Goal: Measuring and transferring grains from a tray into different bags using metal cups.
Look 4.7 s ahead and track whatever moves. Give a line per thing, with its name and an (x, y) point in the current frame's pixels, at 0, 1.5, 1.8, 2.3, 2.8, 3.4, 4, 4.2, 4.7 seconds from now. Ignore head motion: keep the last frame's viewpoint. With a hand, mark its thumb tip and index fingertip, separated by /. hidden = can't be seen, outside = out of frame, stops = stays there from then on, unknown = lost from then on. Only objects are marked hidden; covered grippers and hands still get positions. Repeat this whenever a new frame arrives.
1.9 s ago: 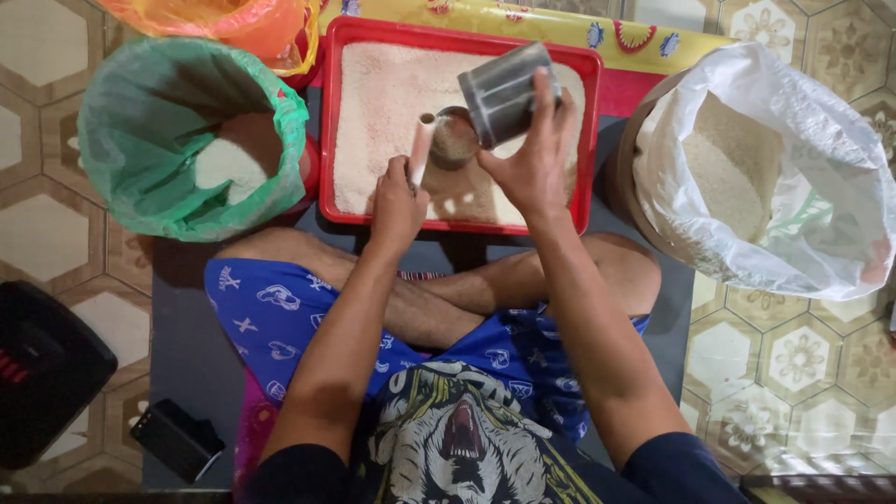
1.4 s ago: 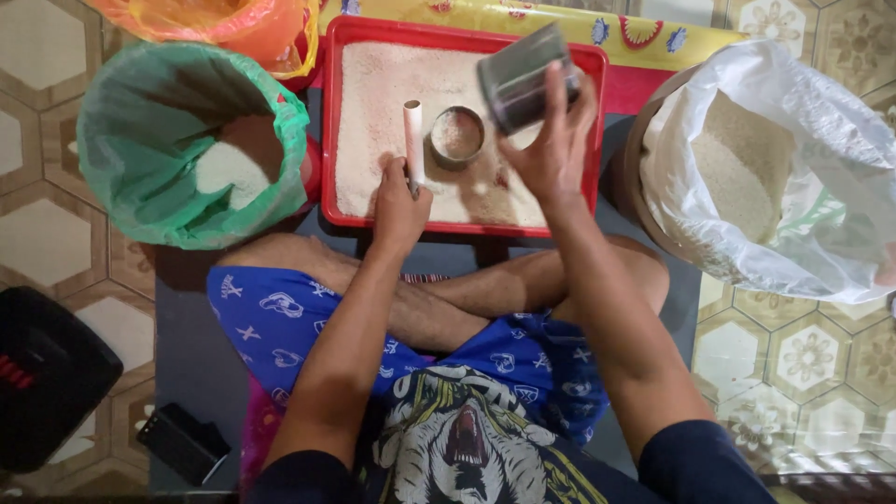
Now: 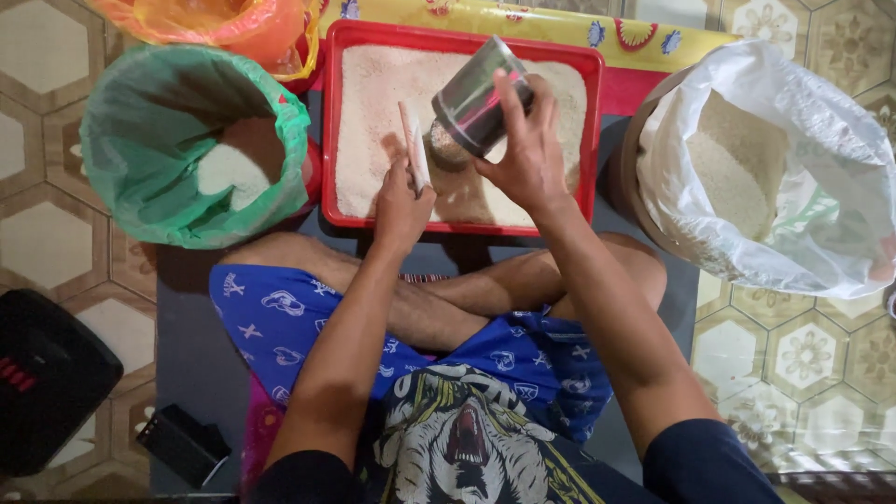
large metal cup: (482, 98) (573, 152) (571, 150) (572, 148) (573, 150) (567, 152) stops
white leveling tube: (413, 146) (485, 192) stops
left hand: (426, 191)/(410, 157) (481, 349)/(464, 336) (465, 435)/(459, 399) (465, 405)/(454, 386) (474, 351)/(480, 349) (501, 404)/(465, 405) (444, 435)/(417, 422) (444, 425)/(427, 422) (459, 350)/(457, 340)
right hand: (480, 156)/(495, 76) (533, 191)/(605, 133) (535, 191)/(604, 134) (535, 187)/(605, 132) (535, 188)/(605, 133) (533, 190)/(600, 132) stops

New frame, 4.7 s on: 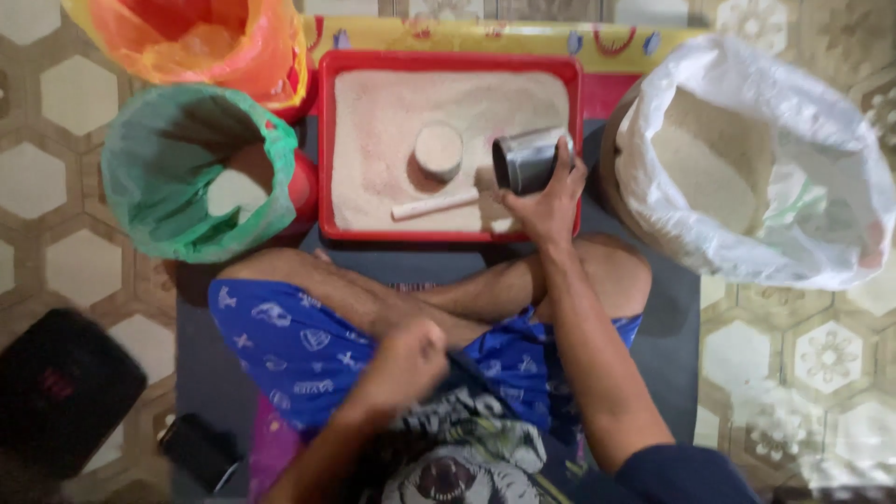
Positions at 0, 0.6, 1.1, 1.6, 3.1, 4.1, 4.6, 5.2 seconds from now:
large metal cup: (532, 160) (528, 158) (545, 167) (532, 172) (533, 166) (541, 133) (525, 92) (456, 125)
small metal cup: (438, 151) (438, 151) (438, 151) (430, 139) (168, 159) (343, 138) (382, 169) (410, 154)
left hand: (433, 356)/(432, 346) (480, 389)/(458, 371) (457, 195)/(411, 144) (460, 157)/(407, 116) (126, 162)/(104, 162) (344, 139)/(292, 110) (377, 154)/(356, 161) (441, 179)/(386, 141)
right hand: (499, 194)/(562, 133) (502, 193)/(559, 133) (514, 195)/(574, 146) (504, 208)/(556, 146) (508, 203)/(559, 139) (515, 168)/(571, 107) (513, 133)/(546, 59) (455, 172)/(473, 97)

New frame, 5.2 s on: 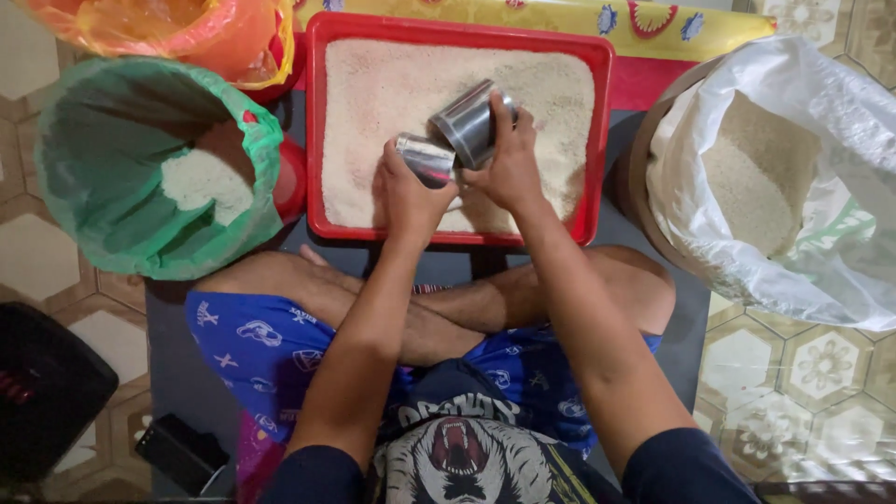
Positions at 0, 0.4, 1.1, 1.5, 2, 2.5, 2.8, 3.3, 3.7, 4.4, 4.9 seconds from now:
large metal cup: (472, 122) (510, 134) (490, 142) (529, 141) (538, 127) (512, 113) (503, 97) (496, 93) (495, 99) (559, 165) (554, 167)
small metal cup: (424, 160) (440, 149) (428, 152) (456, 134) (452, 141) stops
white leveling tube: (454, 203) (454, 203) (454, 203) (454, 203) (454, 203) (454, 203) (454, 203) (454, 203) (454, 203) (465, 223) (466, 215)
left hand: (452, 182)/(395, 137) (458, 163)/(413, 151) (460, 170)/(399, 136) (460, 156)/(449, 141) (455, 198)/(464, 160) (447, 223)/(454, 168) (441, 225)/(451, 161) (444, 227)/(444, 170) (447, 219)/(448, 163) (440, 202)/(448, 195) (440, 207)/(450, 191)
right hand: (466, 173)/(494, 93) (498, 155)/(552, 114) (462, 176)/(520, 114) (525, 159)/(572, 144) (527, 153)/(599, 124) (474, 153)/(566, 83) (472, 151)/(544, 73) (478, 156)/(527, 71) (482, 156)/(504, 94) (526, 207)/(589, 145) (520, 204)/(581, 141)

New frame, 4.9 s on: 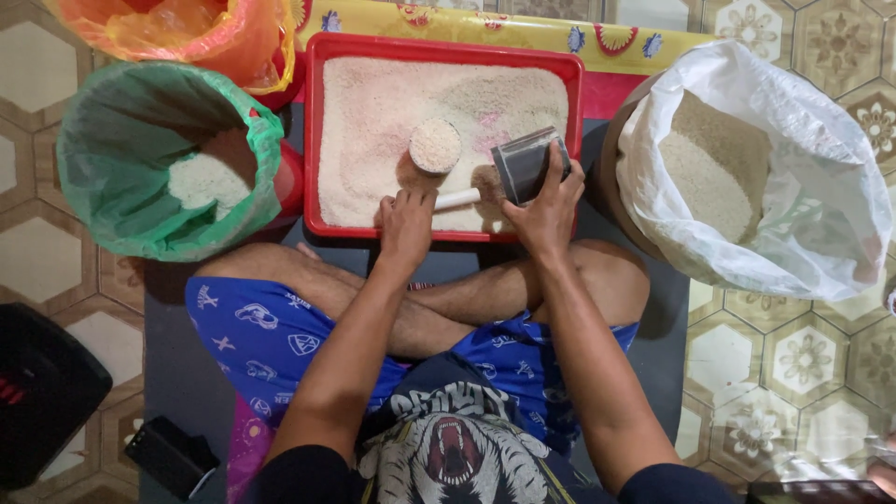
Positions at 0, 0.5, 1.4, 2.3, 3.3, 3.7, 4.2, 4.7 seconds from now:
small metal cup: (434, 147) (434, 147) (434, 147) (434, 147) (439, 147) (367, 129) (160, 113) (171, 131)
white leveling tube: (442, 202) (438, 177) (442, 134) (447, 215) (439, 212) stops
left hand: (426, 208)/(435, 193) (428, 192)/(432, 169) (432, 164)/(431, 126) (427, 221)/(440, 205) (458, 176)/(417, 118) (395, 148)/(317, 94) (144, 116)/(38, 87) (115, 132)/(139, 105)

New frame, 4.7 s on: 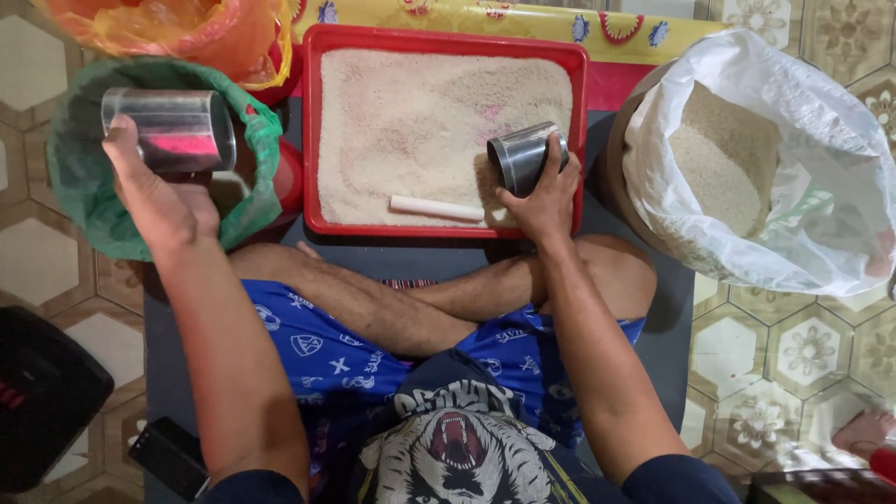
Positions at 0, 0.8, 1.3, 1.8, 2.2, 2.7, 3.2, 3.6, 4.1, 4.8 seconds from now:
large metal cup: (526, 157) (527, 158) (541, 137) (474, 71) (442, 114) (504, 138) (505, 134) (489, 139) (551, 149) (576, 158)
small metal cup: (169, 130) (169, 128) (341, 124) (392, 179) (406, 168) (440, 159) (392, 158) (423, 136) (435, 160) (438, 148)
left hand: (113, 133)/(137, 103) (142, 128)/(89, 118) (333, 134)/(276, 86) (388, 159)/(357, 168) (427, 191)/(377, 146) (453, 167)/(424, 145) (422, 180)/(361, 141) (457, 148)/(394, 129) (446, 189)/(450, 169) (411, 223)/(431, 199)
right hand: (502, 193)/(555, 133) (499, 193)/(555, 133) (513, 173)/(572, 113) (466, 117)/(489, 38) (441, 162)/(460, 82) (490, 159)/(542, 113) (476, 169)/(534, 111) (476, 162)/(522, 128) (546, 173)/(580, 166) (560, 188)/(599, 139)

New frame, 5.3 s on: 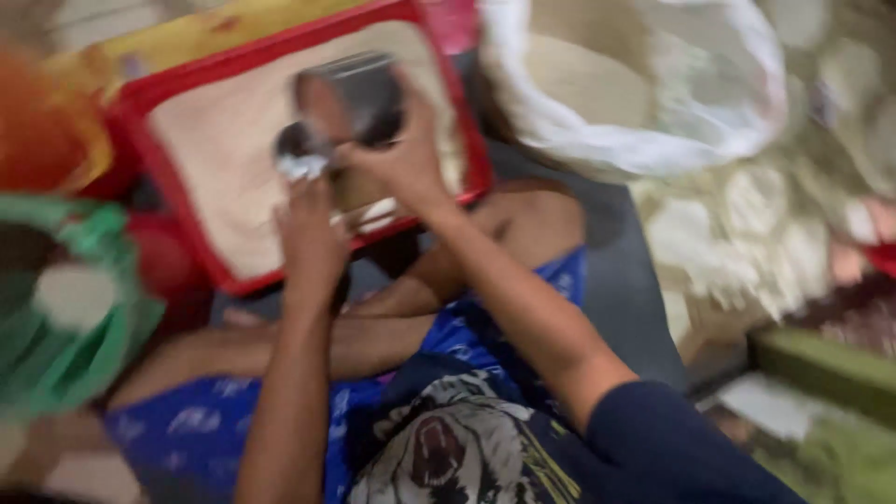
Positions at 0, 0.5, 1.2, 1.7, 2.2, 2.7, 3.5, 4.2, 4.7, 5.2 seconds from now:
large metal cup: (350, 102) (313, 99) (296, 99) (293, 99) (286, 101) (314, 92) (388, 163) (372, 161) (342, 116) (297, 113)
white leveling tube: (364, 216) (364, 216) (364, 216) (364, 216) (364, 216) (364, 216) (346, 221) (280, 204) (250, 184) (241, 162)
left hand: (340, 221)/(322, 176) (329, 231)/(309, 184) (328, 228)/(314, 177) (330, 225)/(316, 180) (335, 227)/(314, 174) (326, 225)/(311, 180) (335, 237)/(326, 216) (285, 228)/(267, 207) (280, 216)/(259, 202) (264, 198)/(242, 178)
right hand: (341, 152)/(399, 70) (314, 156)/(339, 58) (313, 160)/(307, 62) (311, 162)/(299, 63) (316, 164)/(289, 71) (339, 149)/(306, 75) (367, 202)/(399, 133) (363, 184)/(417, 136) (333, 162)/(374, 74) (325, 177)/(293, 105)

